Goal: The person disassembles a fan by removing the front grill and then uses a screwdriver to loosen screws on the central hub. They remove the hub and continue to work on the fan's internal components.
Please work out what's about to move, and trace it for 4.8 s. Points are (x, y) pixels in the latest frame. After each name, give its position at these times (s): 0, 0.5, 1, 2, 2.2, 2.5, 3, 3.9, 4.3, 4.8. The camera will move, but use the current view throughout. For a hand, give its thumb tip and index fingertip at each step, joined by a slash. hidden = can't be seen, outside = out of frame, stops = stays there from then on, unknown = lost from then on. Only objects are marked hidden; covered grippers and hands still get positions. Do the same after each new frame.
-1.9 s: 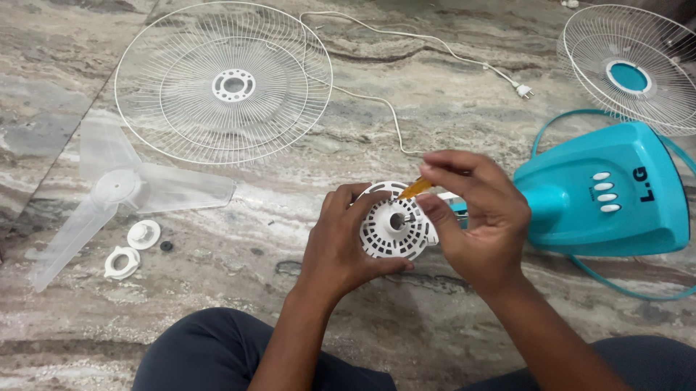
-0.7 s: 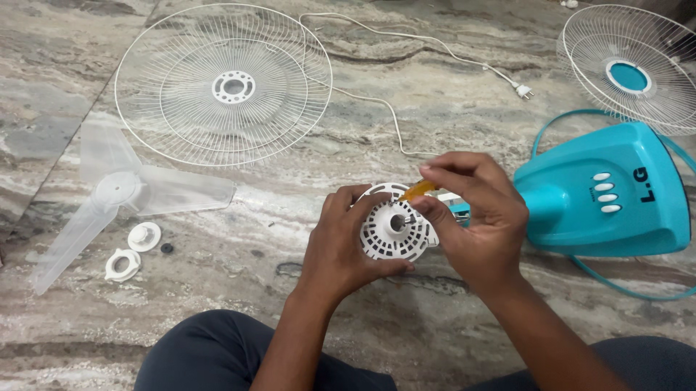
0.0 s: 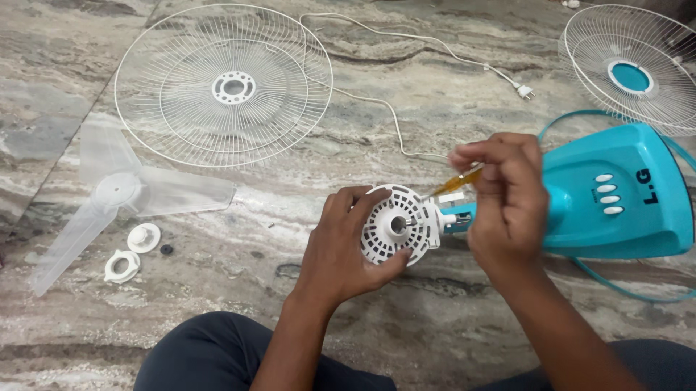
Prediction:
yellow-handled screwdriver: (455, 182) (428, 205) (428, 216) hidden hidden hidden (426, 225) (389, 263) (391, 259) (393, 258)
small metal screw: hidden hidden hidden (392, 204) (390, 205) (387, 204) (368, 198) hidden hidden hidden
left hand: (404, 256)/(384, 193) (378, 218)/(378, 194) (372, 219)/(379, 196) (382, 210)/(382, 196) (387, 211)/(385, 198) (386, 209)/(382, 202) (368, 204)/(365, 197) (269, 234)/(263, 228) stops
right hand: (480, 160)/(464, 155) (401, 210)/(399, 196) (403, 211)/(395, 203) (404, 197)/(404, 196) (399, 199)/(399, 196) (395, 201)/(395, 198) (389, 216)/(397, 208) (374, 246)/(372, 225) stops

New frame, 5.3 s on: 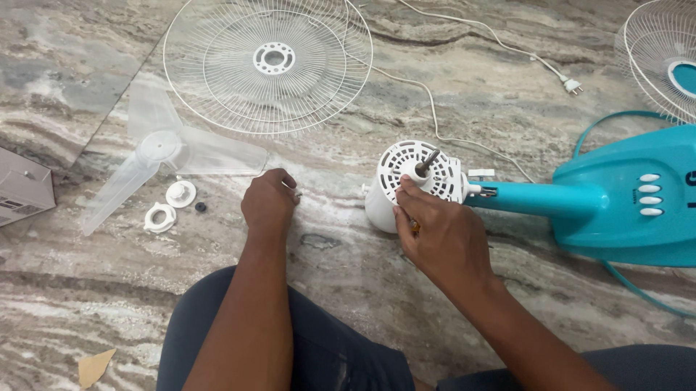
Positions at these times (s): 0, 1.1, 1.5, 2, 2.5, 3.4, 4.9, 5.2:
yellow-handled screwdriver: (414, 226) (408, 224) (449, 202) (515, 158) (472, 160) (454, 178) (466, 173) (464, 177)
left hand: (292, 198)/(292, 190) (328, 156)/(327, 153) (416, 178)/(411, 144) (436, 209)/(418, 170) (432, 219)/(417, 171) (441, 230)/(417, 184) (440, 233)/(415, 190) (442, 234)/(416, 193)
right hand: (398, 212)/(401, 194) (396, 211)/(397, 193) (421, 195)/(422, 190) (521, 147)/(530, 134) (461, 161)/(475, 147) (428, 188)/(451, 170) (447, 183)/(464, 155) (442, 186)/(465, 161)

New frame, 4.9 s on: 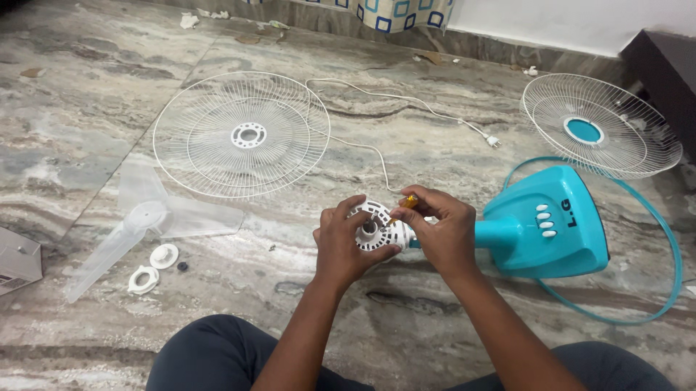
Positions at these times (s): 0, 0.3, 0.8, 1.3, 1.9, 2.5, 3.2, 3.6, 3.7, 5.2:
yellow-handled screwdriver: (406, 204) (404, 207) (404, 207) (404, 207) (400, 208) (397, 209) (400, 208) (401, 209) (403, 208) (397, 220)
right hand: (393, 212)/(403, 191) (388, 215)/(402, 195) (388, 215)/(401, 196) (387, 215)/(400, 195) (382, 217)/(397, 197) (380, 219)/(395, 198) (383, 216)/(397, 196) (385, 216)/(400, 195) (387, 214)/(401, 194) (406, 216)/(395, 209)

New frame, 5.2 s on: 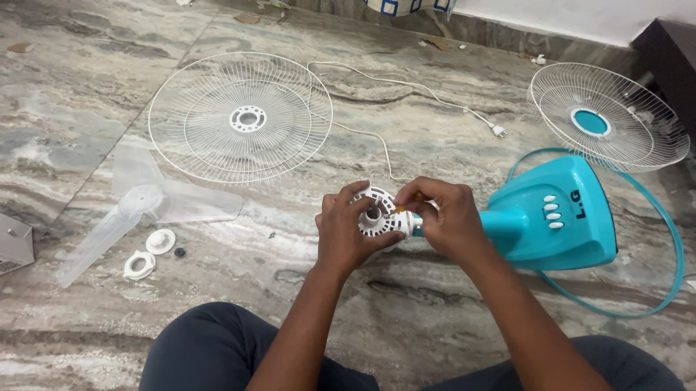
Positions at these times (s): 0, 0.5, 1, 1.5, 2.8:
right hand: (411, 204)/(401, 197) (394, 203)/(396, 172) (409, 196)/(411, 183) (392, 205)/(403, 184) (420, 191)/(408, 173)

